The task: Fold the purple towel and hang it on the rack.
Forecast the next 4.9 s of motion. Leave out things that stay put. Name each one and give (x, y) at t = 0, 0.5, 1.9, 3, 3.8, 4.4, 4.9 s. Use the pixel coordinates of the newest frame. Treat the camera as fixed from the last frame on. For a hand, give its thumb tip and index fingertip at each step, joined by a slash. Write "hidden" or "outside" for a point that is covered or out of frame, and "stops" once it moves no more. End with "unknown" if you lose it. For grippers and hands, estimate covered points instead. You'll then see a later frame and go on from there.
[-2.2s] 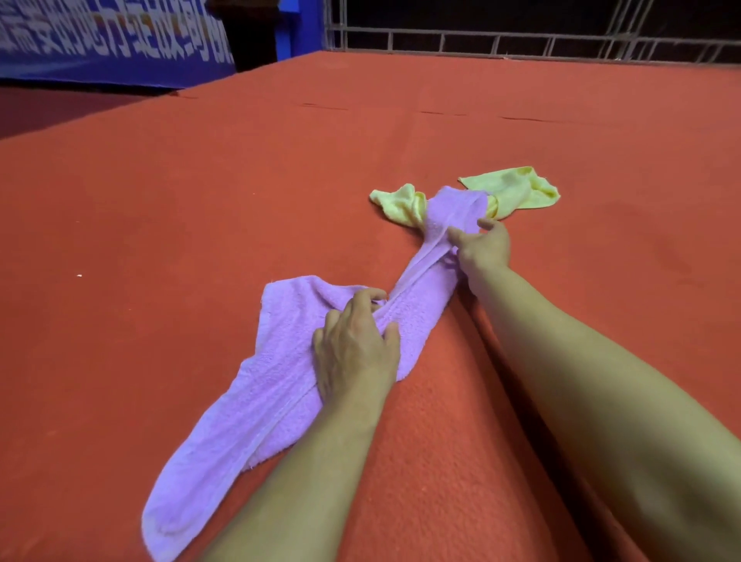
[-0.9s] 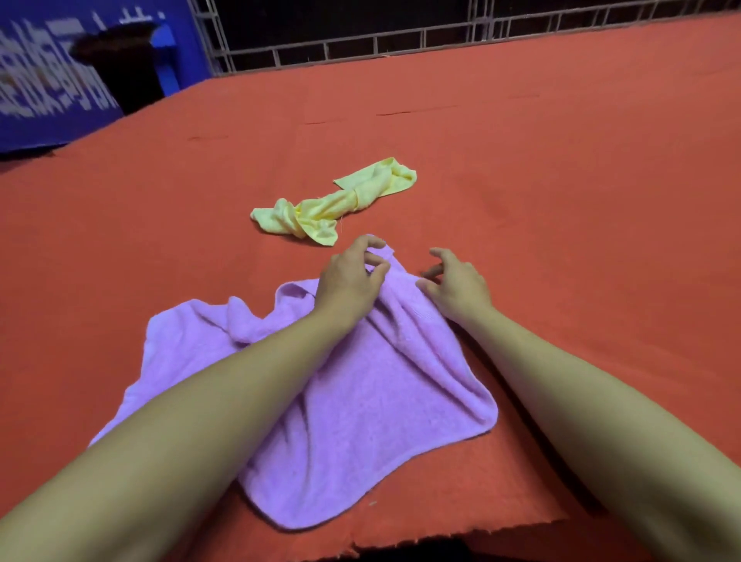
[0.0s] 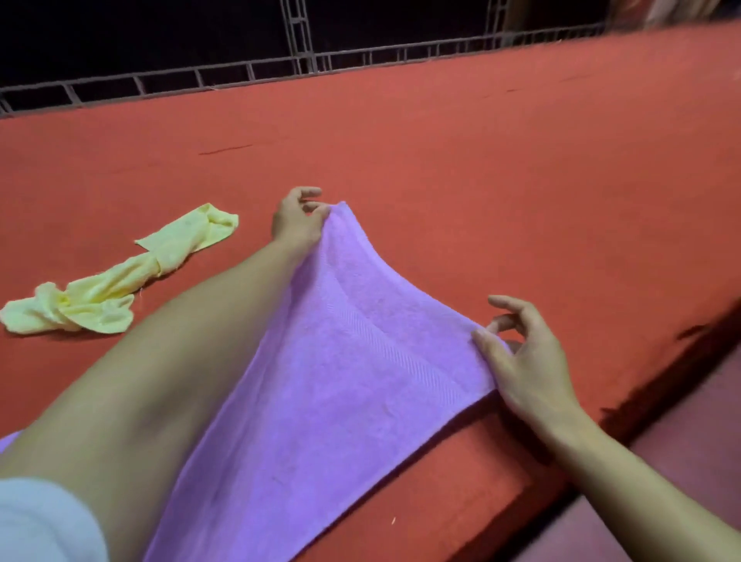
purple towel: (307, 417) (345, 427) (134, 532) outside outside (116, 543) (115, 541)
left hand: (326, 207)/(319, 192) (382, 248)/(379, 235) outside outside outside outside outside
right hand: (474, 334)/(486, 298) (501, 362)/(514, 322) outside outside outside outside outside

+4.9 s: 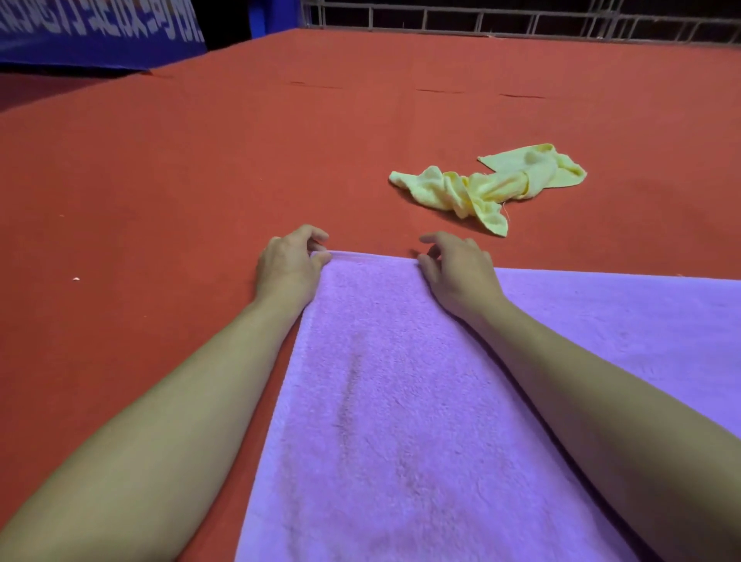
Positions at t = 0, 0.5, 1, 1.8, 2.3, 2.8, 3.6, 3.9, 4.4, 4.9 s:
purple towel: (486, 417) (478, 404) (534, 433) (678, 513) (681, 526) (688, 532) (682, 489) (671, 477) (662, 412) (676, 433)
left hand: (323, 254)/(327, 239) (330, 258)/(332, 238) (318, 276)/(319, 251) outside/(261, 557) outside/(228, 550) outside/(309, 531) outside outside outside outside
right hand: (423, 256)/(420, 238) (423, 261)/(417, 231) (445, 280)/(439, 237) outside/(453, 549) outside/(444, 532) outside/(470, 551) outside outside outside outside

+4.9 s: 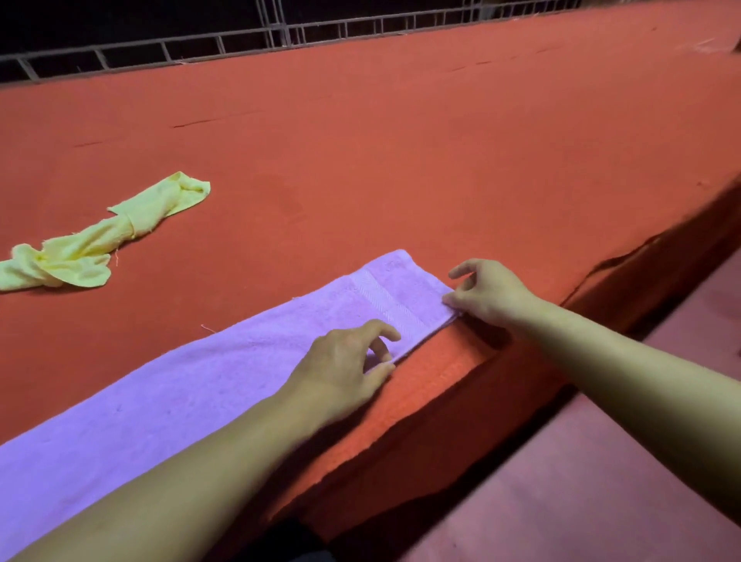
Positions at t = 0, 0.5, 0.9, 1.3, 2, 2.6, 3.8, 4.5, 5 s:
purple towel: (220, 382) (317, 374) (337, 348) (316, 378) (130, 489) (73, 552) (27, 553) stops
left hand: (392, 362)/(398, 339) (401, 252)/(392, 242) (412, 222)/(407, 205) (405, 260)/(403, 242) (143, 509)/(138, 489) (76, 537)/(102, 506) outside outside (241, 405)/(235, 355)
right hand: (445, 299)/(449, 279) (444, 305)/(447, 278) (469, 283)/(474, 255) (457, 288)/(463, 253) (258, 427)/(243, 417) (241, 431)/(220, 423) (40, 522)/(52, 454) (85, 464)/(87, 403) (263, 369)/(264, 325)

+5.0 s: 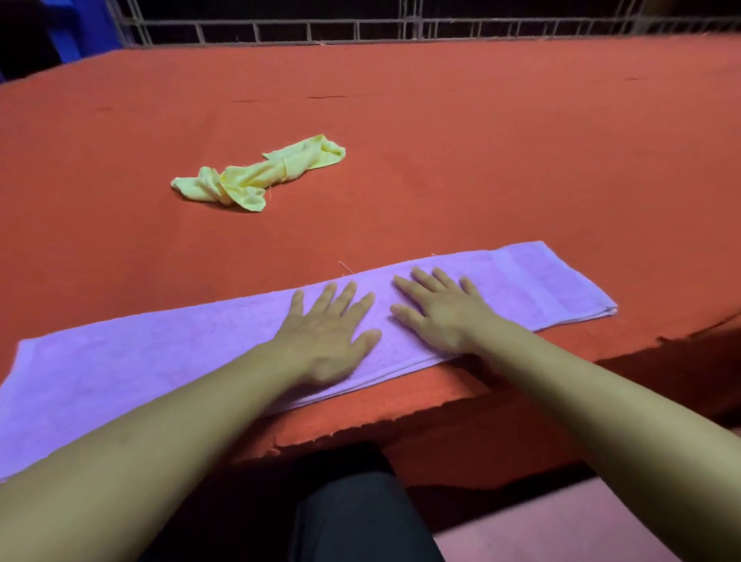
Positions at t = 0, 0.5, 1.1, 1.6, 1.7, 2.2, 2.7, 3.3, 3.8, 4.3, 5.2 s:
purple towel: (301, 342) (301, 342) (301, 342) (301, 342) (434, 326) (438, 323) (475, 309) (479, 334) (336, 358) (281, 345) (249, 371)
left hand: (375, 328)/(372, 289) (452, 317)/(442, 278) (451, 319)/(443, 278) (468, 273)/(454, 258) (458, 246)/(454, 233) (459, 255)/(458, 239) (504, 296)/(514, 271) (511, 322)/(520, 301) (245, 324)/(259, 304) (51, 343)/(64, 324) outside
right hand: (395, 306)/(397, 272) (478, 271)/(484, 248) (530, 258)/(529, 238) (554, 254)/(549, 240) (555, 242)/(544, 227) (542, 239)/(535, 220) (615, 278)/(588, 244) (632, 291)/(597, 260) (318, 299)/(291, 273) (110, 346)/(95, 313) (84, 434)/(41, 408)

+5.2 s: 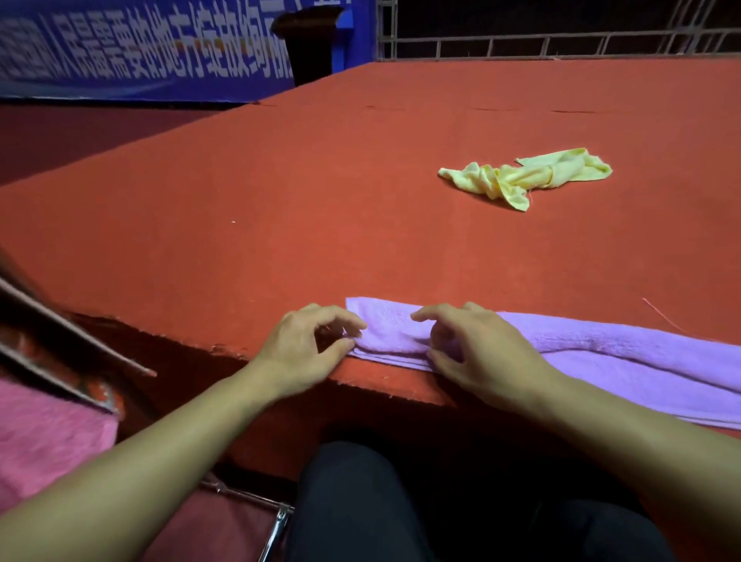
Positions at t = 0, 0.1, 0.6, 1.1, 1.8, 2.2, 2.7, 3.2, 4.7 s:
purple towel: (567, 353) (569, 356) (571, 357) (572, 358) (656, 369) (632, 369) (636, 374) (623, 372) (620, 367)
left hand: (350, 341)/(365, 327) (354, 347)/(368, 333) (363, 334)/(371, 316) (361, 327)/(368, 318) (487, 340)/(490, 322) (554, 342)/(562, 328) (567, 366)/(559, 359) (716, 387)/(728, 378) outside
right hand: (430, 348)/(412, 316) (431, 354)/(412, 322) (425, 341)/(410, 311) (413, 342)/(401, 313) (532, 328)/(517, 304) (683, 371)/(669, 355) (712, 404)/(683, 379) outside outside

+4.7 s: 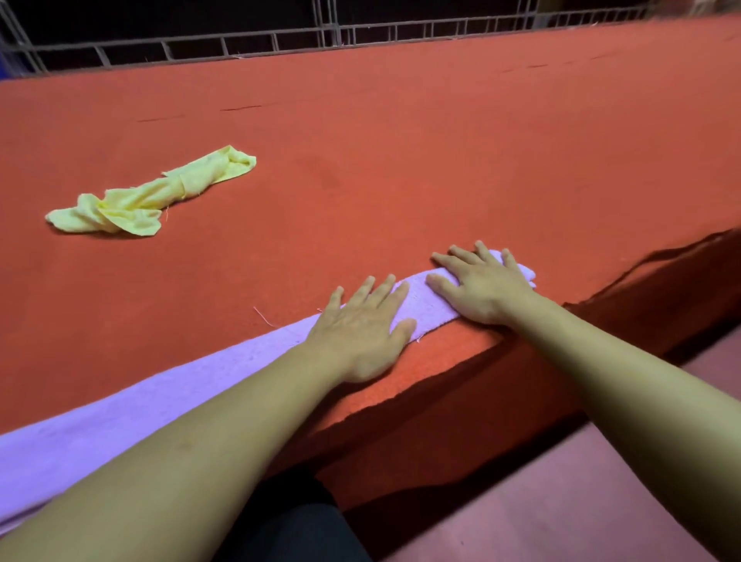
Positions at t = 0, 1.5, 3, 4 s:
purple towel: (237, 371) (237, 371) (286, 337) (311, 328)
left hand: (408, 318)/(404, 278) outside (442, 265)/(457, 245) (419, 257)/(393, 208)
right hand: (431, 277)/(434, 253) outside (484, 261)/(480, 228) (427, 220)/(414, 193)

